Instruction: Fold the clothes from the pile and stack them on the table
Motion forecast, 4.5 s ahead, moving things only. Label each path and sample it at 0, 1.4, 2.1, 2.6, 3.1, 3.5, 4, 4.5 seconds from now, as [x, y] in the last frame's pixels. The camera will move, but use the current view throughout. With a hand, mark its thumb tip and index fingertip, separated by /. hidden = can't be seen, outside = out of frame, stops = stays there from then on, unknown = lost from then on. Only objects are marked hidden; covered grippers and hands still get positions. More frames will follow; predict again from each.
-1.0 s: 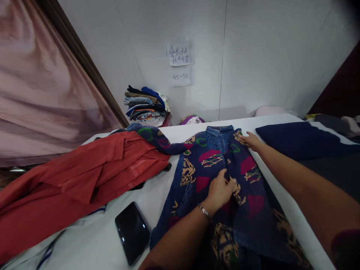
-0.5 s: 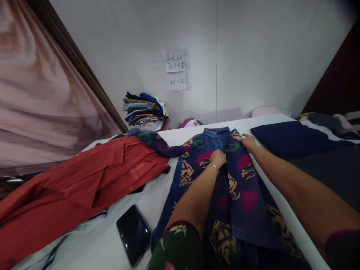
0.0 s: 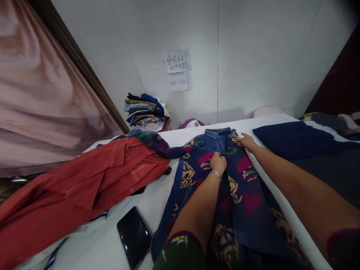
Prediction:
navy patterned denim shirt: [228, 193] [226, 187] [226, 192] [227, 187] [227, 191] [228, 194] [223, 184] [223, 184]
left hand: [220, 158]/[221, 155] [222, 160]/[222, 157] [224, 157]/[222, 156] [242, 199]/[234, 194] [251, 212]/[247, 212] [258, 180]/[255, 171] [239, 173]/[228, 162] [238, 174]/[228, 163]
right hand: [235, 139]/[239, 133] [221, 146]/[222, 140] [252, 165]/[247, 159] [268, 224]/[263, 197] [287, 242]/[270, 210] [275, 221]/[264, 202] [245, 183]/[241, 169] [217, 145]/[221, 141]

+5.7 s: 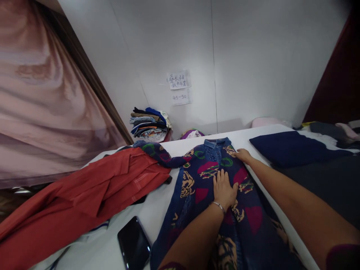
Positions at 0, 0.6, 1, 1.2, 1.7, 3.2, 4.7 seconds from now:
left hand: [237, 183]/[226, 172] [238, 184]/[227, 172] [238, 184]/[227, 172] [238, 184]/[228, 172] [237, 183]/[228, 172] [252, 228]/[246, 207] [257, 238]/[255, 218]
right hand: [232, 153]/[235, 153] [227, 153]/[230, 147] [225, 156]/[226, 151] [227, 168]/[227, 161] [242, 207]/[239, 189] [259, 237]/[253, 209] [238, 188]/[238, 172]

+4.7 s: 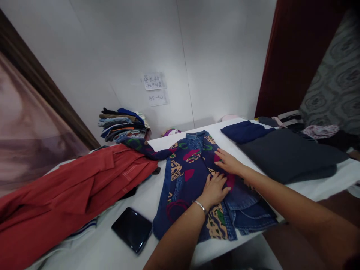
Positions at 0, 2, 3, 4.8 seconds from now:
navy patterned denim shirt: [205, 176] [203, 173] [202, 180] [218, 170]
left hand: [231, 188]/[229, 178] [136, 133]/[134, 131] [181, 170]/[181, 161] [231, 224]/[227, 200]
right hand: [216, 162]/[214, 152] [203, 160]/[204, 153] [189, 137]/[187, 136] unknown

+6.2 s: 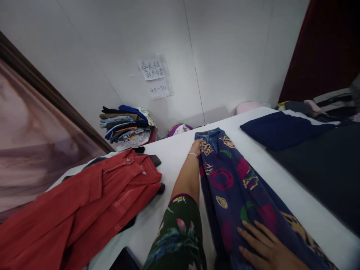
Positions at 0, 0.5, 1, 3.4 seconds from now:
navy patterned denim shirt: [237, 186] [238, 187] [238, 190] [248, 210]
left hand: [203, 138]/[203, 137] [201, 139]/[200, 135] [215, 156]/[210, 147] [227, 254]/[234, 247]
right hand: outside/[233, 249] [260, 269]/[235, 250] outside/[236, 251] [262, 177]/[257, 167]

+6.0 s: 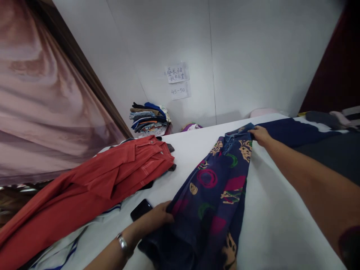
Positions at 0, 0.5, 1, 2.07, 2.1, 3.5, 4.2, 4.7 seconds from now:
navy patterned denim shirt: [214, 191] [245, 191] [235, 183] [242, 188] [242, 188] [252, 183] [253, 189] [253, 187]
left hand: [173, 224]/[185, 207] [200, 191]/[207, 188] [189, 181]/[193, 176] [215, 195]/[214, 182] [215, 196]/[214, 182] [178, 176]/[177, 177] [188, 202]/[187, 194] [188, 202]/[192, 201]

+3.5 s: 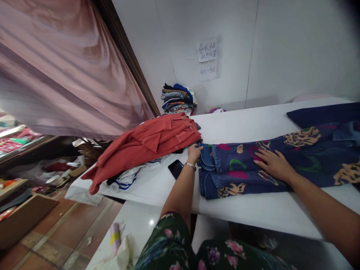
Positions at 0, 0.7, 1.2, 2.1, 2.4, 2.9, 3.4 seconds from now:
left hand: [203, 147]/[202, 148] [212, 166]/[211, 160] [212, 165]/[215, 166] [219, 181]/[226, 179] [218, 185]/[224, 184] [213, 182]/[225, 180] [230, 177]/[224, 165]
right hand: [255, 162]/[253, 155] [257, 162]/[254, 152] [254, 169]/[248, 161] stops

